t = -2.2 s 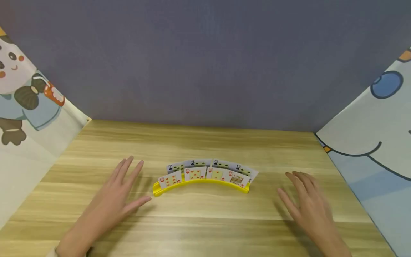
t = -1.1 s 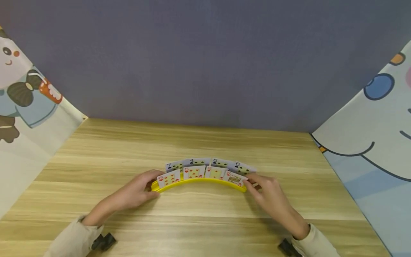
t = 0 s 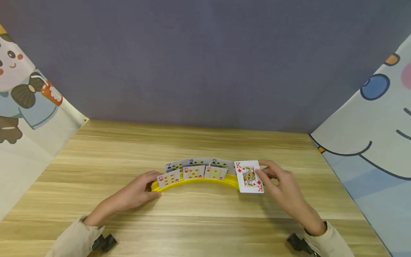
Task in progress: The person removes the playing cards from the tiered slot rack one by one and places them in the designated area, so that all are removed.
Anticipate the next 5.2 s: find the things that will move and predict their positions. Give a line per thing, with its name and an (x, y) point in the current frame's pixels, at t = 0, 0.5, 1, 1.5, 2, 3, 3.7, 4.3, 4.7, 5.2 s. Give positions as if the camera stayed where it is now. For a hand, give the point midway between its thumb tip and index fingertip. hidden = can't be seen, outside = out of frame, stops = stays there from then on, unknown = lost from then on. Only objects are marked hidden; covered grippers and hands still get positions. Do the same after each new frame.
king of diamonds card: (249, 176) (260, 166) (273, 154) (262, 144) (248, 147) (245, 155) stops
right hand: (259, 169) (270, 167) (280, 153) (269, 141) (253, 146) (251, 156) (247, 157) (249, 153) (247, 149) (240, 150)

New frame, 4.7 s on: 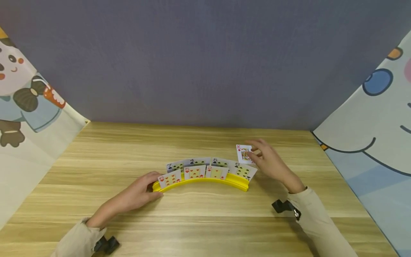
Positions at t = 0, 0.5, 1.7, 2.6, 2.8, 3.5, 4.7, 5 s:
two of diamonds card: (217, 173) (217, 173) (217, 173) (216, 174) (216, 173) (221, 169) (257, 135) (258, 135)
right hand: (248, 148) (240, 149) (221, 175) (217, 180) (217, 179) (226, 172) (263, 136) (266, 135)

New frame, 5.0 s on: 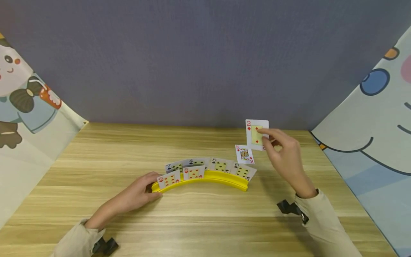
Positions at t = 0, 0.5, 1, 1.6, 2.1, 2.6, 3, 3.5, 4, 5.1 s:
two of diamonds card: (258, 135) (262, 137) (263, 144) (263, 153) stops
right hand: (265, 134) (270, 136) (270, 143) (270, 150) (267, 156) (266, 156) (266, 156) (264, 153) (255, 152) (202, 168)

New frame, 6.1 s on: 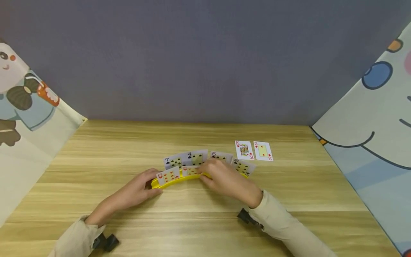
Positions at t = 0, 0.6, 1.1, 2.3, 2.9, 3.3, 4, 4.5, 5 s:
five of hearts card: (193, 171) (193, 171) (195, 169) (222, 152) (251, 131) (263, 131) (275, 137) (281, 144) (283, 152)
right hand: (198, 177) (198, 177) (199, 173) (230, 156) (261, 134) (271, 131) (283, 135) (288, 142) (288, 151)

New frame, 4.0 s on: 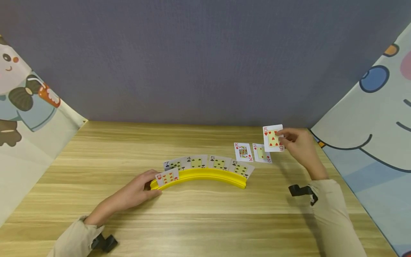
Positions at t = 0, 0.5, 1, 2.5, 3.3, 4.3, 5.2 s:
five of hearts card: (274, 138) (280, 146) (281, 153) stops
right hand: (282, 137) (287, 144) (287, 153) (272, 135) (226, 152) (176, 179) (174, 181)

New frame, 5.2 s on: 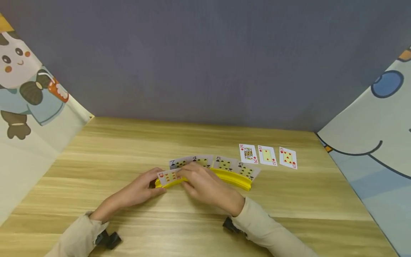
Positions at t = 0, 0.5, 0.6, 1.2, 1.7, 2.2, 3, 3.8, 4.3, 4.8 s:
six of hearts card: (170, 176) (174, 184) (178, 192) (197, 225) (206, 221) (215, 207) (218, 209) (242, 166) (268, 154) (289, 143)
right hand: (179, 180) (174, 177) (174, 176) (192, 220) (203, 218) (215, 201) (219, 207) (252, 166) (275, 154) (297, 141)

